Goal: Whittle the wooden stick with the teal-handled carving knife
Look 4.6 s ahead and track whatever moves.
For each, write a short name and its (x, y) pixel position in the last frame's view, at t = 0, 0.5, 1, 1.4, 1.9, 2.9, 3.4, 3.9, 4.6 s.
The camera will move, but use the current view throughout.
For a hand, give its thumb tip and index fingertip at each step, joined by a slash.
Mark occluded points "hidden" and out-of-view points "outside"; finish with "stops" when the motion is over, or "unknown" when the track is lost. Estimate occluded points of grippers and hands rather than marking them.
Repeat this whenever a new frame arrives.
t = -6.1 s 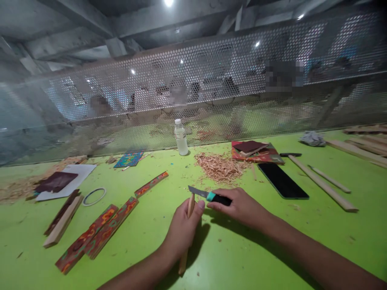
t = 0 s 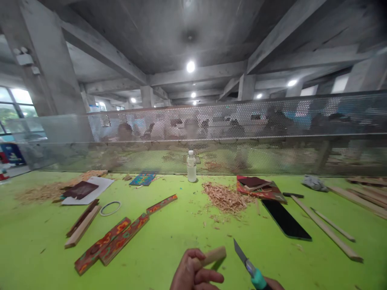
light wooden stick: hidden hidden (213, 260) (222, 258) (226, 274) (197, 264) (201, 277) (192, 282) outside

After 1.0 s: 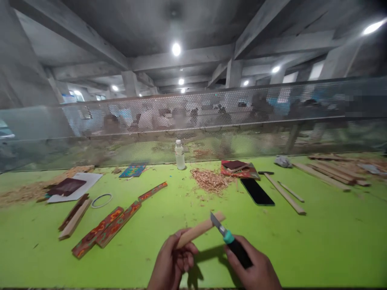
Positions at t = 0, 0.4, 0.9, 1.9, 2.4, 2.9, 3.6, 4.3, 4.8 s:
light wooden stick: (197, 231) (203, 228) (207, 239) (184, 236) (187, 244) (180, 249) (192, 269) (208, 276) (204, 259)
teal-handled carving knife: (229, 238) (231, 236) (230, 236) (229, 236) (228, 238) (227, 240) (226, 236) (228, 230) (235, 231)
left hand: (184, 230)/(193, 232) (196, 245)/(205, 235) (208, 260)/(214, 250) (198, 239)/(202, 248) (204, 248)/(207, 255) (200, 244)/(209, 250) (207, 259)/(208, 231) (206, 261)/(216, 244) (211, 263)/(214, 240)
right hand: (227, 248)/(226, 246) (228, 247)/(228, 241) (228, 247)/(228, 241) (228, 247)/(228, 240) (228, 250)/(227, 242) (228, 251)/(225, 243) (227, 248)/(225, 241) (225, 241)/(227, 246) (232, 237)/(231, 242)

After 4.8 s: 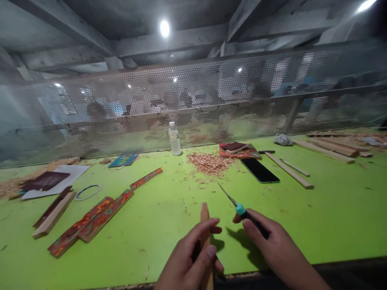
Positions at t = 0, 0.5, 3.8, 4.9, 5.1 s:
light wooden stick: (206, 243) (199, 231) (181, 228) (181, 225) (182, 223)
teal-handled carving knife: (241, 209) (214, 201) hidden (209, 218) (214, 215)
left hand: (215, 247)/(216, 222) (206, 229)/(205, 213) (200, 220)/(195, 205) (198, 213)/(192, 232) (199, 216)/(189, 235)
right hand: (238, 215)/(236, 222) (215, 209)/(212, 198) unknown

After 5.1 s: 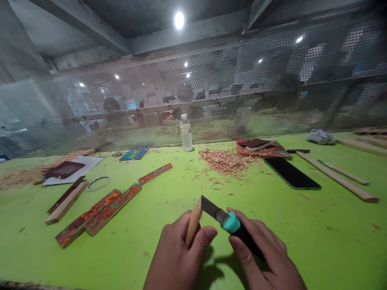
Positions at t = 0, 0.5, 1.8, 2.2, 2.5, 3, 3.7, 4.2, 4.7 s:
teal-handled carving knife: (231, 223) (220, 229) (220, 230) (229, 223) (217, 229) (220, 227) stops
left hand: (214, 224)/(200, 245) (217, 231)/(214, 226) (214, 231)/(208, 248) (211, 222)/(202, 243) (214, 227)/(207, 237) (215, 225)/(207, 241) (211, 222)/(209, 220) (204, 221)/(202, 206) (210, 220)/(200, 201)
right hand: (230, 237)/(226, 214) (222, 243)/(216, 218) (222, 243)/(216, 219) (230, 236)/(226, 210) (222, 242)/(215, 216) (226, 239)/(220, 214) (222, 243)/(215, 217) (222, 241)/(217, 215) (223, 241)/(217, 215)

